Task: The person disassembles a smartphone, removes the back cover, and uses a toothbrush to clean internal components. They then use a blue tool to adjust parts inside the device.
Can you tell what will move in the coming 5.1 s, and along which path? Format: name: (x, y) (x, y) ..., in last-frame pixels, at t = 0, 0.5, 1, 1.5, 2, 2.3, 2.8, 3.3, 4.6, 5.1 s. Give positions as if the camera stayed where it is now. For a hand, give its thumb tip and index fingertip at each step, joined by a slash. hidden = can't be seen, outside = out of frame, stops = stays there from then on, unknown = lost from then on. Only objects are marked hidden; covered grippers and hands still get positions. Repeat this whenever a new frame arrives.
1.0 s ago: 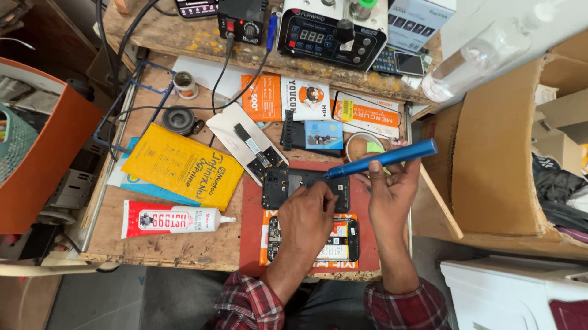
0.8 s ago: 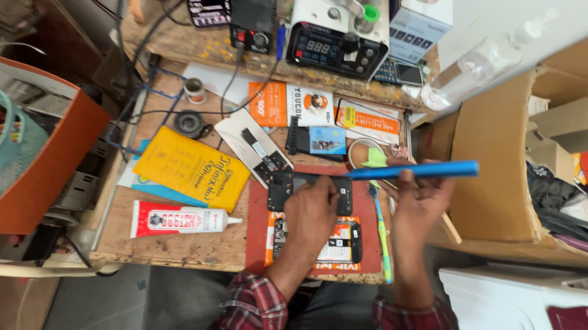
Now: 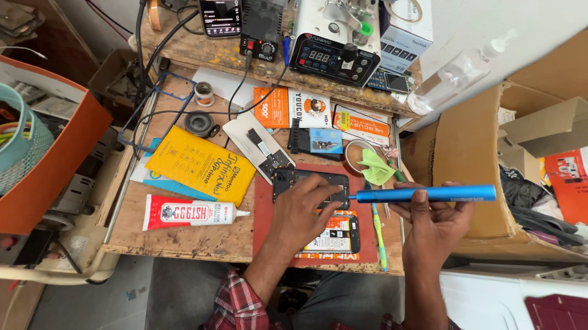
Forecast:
blue electric screwdriver: (424, 194) (428, 201) (422, 204) (412, 207) (403, 207) (395, 209) (392, 210) (391, 210) (385, 182) (389, 182)
left hand: (340, 204)/(337, 190) (340, 204)/(337, 198) (344, 213)/(341, 207) (350, 274)/(349, 232) (340, 274)/(349, 231) (341, 274)/(347, 232) (339, 274)/(346, 231) (339, 274)/(346, 232) (323, 201)/(320, 194) (323, 200)/(321, 197)
right hand: (422, 189)/(445, 182) (421, 196)/(452, 186) (404, 206)/(494, 188) (405, 207)/(458, 187) (395, 207)/(446, 185) (384, 211)/(438, 190) (380, 213)/(433, 194) (379, 217)/(429, 195) (385, 183)/(445, 167) (387, 183)/(446, 169)

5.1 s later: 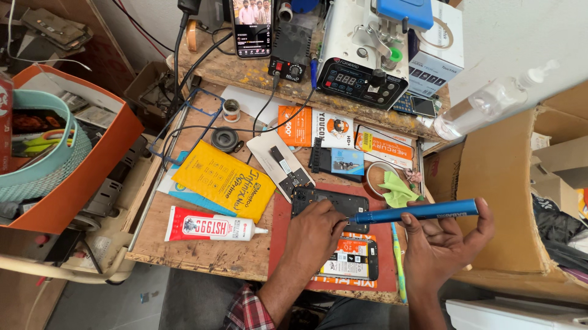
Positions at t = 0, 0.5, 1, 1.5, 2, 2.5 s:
blue electric screwdriver: (414, 213) (417, 213) (412, 215) (426, 219) (444, 273) (444, 265)
left hand: (344, 225)/(342, 222) (344, 225)/(341, 222) (342, 225)/(339, 224) (338, 225)/(337, 221) (354, 273)/(350, 275) (354, 270)/(349, 274)
right hand: (412, 213)/(478, 204) (415, 213)/(480, 204) (408, 215)/(474, 206) (420, 221)/(487, 214) (441, 274)/(505, 263) (440, 266)/(503, 257)

